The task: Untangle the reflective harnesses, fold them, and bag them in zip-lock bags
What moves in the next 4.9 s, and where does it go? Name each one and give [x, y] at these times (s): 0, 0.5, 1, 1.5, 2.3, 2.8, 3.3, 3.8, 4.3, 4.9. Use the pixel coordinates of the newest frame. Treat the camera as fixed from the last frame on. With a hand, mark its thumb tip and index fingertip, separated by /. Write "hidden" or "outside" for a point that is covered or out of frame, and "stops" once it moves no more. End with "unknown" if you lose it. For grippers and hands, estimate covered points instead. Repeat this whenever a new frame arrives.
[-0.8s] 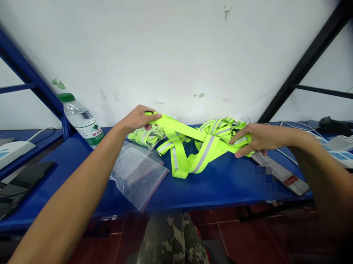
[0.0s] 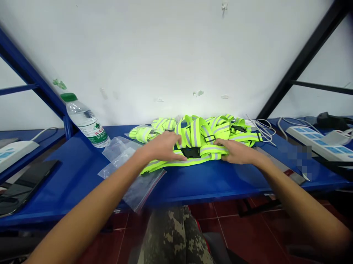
neon yellow reflective harness: [188, 145] [190, 140] [191, 142] [190, 139] [190, 139] [186, 138] stops
left hand: [186, 162]/[182, 147] [189, 151]/[193, 147] [202, 157]/[198, 153] [201, 157]/[199, 154] [202, 157]/[202, 154] [195, 157]/[196, 157] [201, 152]/[195, 146] [189, 141]/[185, 139] [192, 144]/[189, 145] [190, 138]/[187, 141]
right hand: [223, 156]/[214, 147] [211, 152]/[210, 147] [209, 143]/[207, 145] [211, 119]/[211, 115] [217, 150]/[215, 136] [195, 147]/[193, 139] [194, 144]/[198, 135] [196, 153]/[191, 147] [199, 154]/[195, 150] [191, 152]/[189, 136]

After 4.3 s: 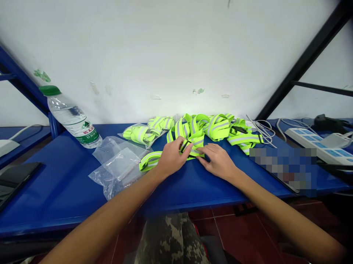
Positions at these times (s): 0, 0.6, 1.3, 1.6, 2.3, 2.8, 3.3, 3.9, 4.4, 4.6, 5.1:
neon yellow reflective harness: [186, 139] [185, 139] [184, 139] [184, 138] [183, 138] [190, 133] [189, 132] [189, 135] stops
left hand: [192, 146]/[188, 146] [190, 139]/[186, 142] [181, 150]/[184, 147] [180, 150]/[182, 145] [161, 154]/[165, 138] [193, 146]/[190, 128] [193, 151]/[198, 146] [194, 157]/[190, 143] [193, 149]/[186, 148] [196, 151]/[187, 146] [187, 137]/[183, 146]
right hand: [199, 156]/[195, 152] [190, 155]/[188, 137] [197, 153]/[190, 143] [188, 158]/[186, 144] [189, 155]/[186, 149] [192, 155]/[191, 153] [196, 152]/[195, 141] [196, 160]/[192, 148] [194, 155]/[191, 146] [195, 152]/[192, 147] [192, 146]/[193, 148]

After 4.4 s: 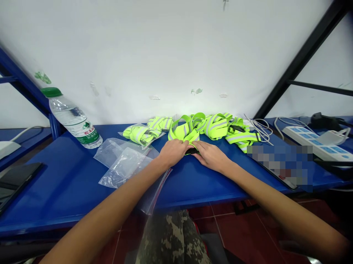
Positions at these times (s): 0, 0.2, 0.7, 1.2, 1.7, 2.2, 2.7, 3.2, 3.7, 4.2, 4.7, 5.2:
neon yellow reflective harness: [186, 133] [186, 133] [186, 135] [187, 137] [183, 133] [186, 134] [188, 138] [186, 140] [185, 136] [187, 144] [185, 147] [187, 144]
left hand: [192, 148]/[185, 148] [194, 150]/[186, 146] [186, 136]/[182, 145] [183, 137]/[180, 145] [193, 143]/[188, 143] [192, 150]/[191, 144] [189, 136]/[184, 133] [183, 134]/[181, 136] [185, 133]/[180, 135] [187, 135]/[183, 137] [183, 136]/[180, 141] [181, 133]/[180, 139]
right hand: [193, 154]/[190, 145] [193, 151]/[191, 147] [191, 145]/[192, 147] [191, 141]/[191, 141] [191, 141]/[191, 143] [192, 143]/[192, 141] [192, 141]/[192, 137] [191, 140]/[188, 139] [188, 144]/[186, 139] [189, 135]/[187, 140] [184, 159]/[182, 140] [182, 154]/[181, 141]

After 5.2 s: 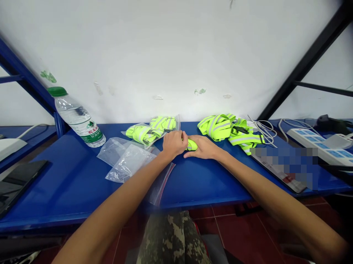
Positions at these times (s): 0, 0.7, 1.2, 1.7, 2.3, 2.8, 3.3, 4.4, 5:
neon yellow reflective harness: [190, 144] [190, 138] [189, 136] [192, 132] [204, 125] [201, 130] [198, 142] [196, 147] [195, 148]
clear zip-lock bag: [138, 171] [138, 171] [157, 160] [163, 153] [167, 127] [169, 122] [186, 119] hidden [188, 131]
left hand: [184, 133]/[182, 139] [187, 147]/[183, 140] [178, 148]/[177, 144] [180, 140]/[179, 144] [184, 132]/[185, 131] [185, 136]/[185, 136] [184, 137]/[188, 137] unknown
right hand: [184, 154]/[183, 141] [187, 142]/[187, 139] [190, 142]/[190, 137] [193, 139]/[197, 138] [204, 126]/[205, 125] [204, 131]/[200, 129] [202, 143]/[198, 143] [197, 151]/[191, 142] [196, 153]/[188, 144]

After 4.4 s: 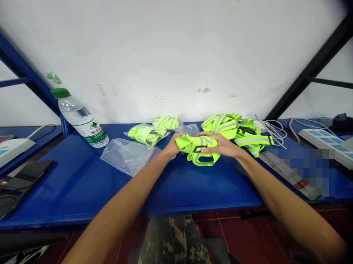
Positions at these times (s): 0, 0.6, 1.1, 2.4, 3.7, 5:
neon yellow reflective harness: [199, 149] [198, 150] [196, 151] [195, 144] [198, 140] [201, 135]
clear zip-lock bag: hidden [191, 132] [190, 130] [174, 125] [179, 110] [182, 122]
right hand: [201, 153]/[194, 143] [199, 154]/[192, 145] [197, 156]/[194, 151] [194, 146]/[192, 144] [194, 140]/[195, 132] [206, 129]/[203, 129]

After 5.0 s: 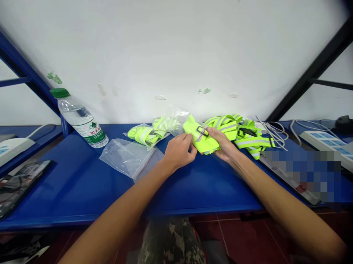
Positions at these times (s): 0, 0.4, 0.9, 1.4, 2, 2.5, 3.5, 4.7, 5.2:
neon yellow reflective harness: [201, 136] [201, 136] [200, 138] [199, 138] [196, 137] [191, 137] [189, 136] [187, 135] [187, 134]
clear zip-lock bag: [182, 123] [184, 124] [187, 127] [190, 130] [193, 134] [190, 137] [188, 137] stops
left hand: [191, 145]/[191, 145] [192, 143]/[192, 144] [195, 143]/[197, 141] [194, 145]/[198, 140] [201, 148]/[198, 133] [191, 143]/[192, 131] [196, 147]/[192, 142] [181, 158]/[187, 154] [179, 159]/[184, 154]
right hand: [206, 130]/[203, 130] [200, 137]/[206, 131] [199, 140]/[202, 133] [202, 135]/[205, 133] [203, 132]/[203, 134] [200, 135]/[196, 137] [201, 142]/[197, 141] [206, 153]/[200, 155] [209, 154]/[201, 152]

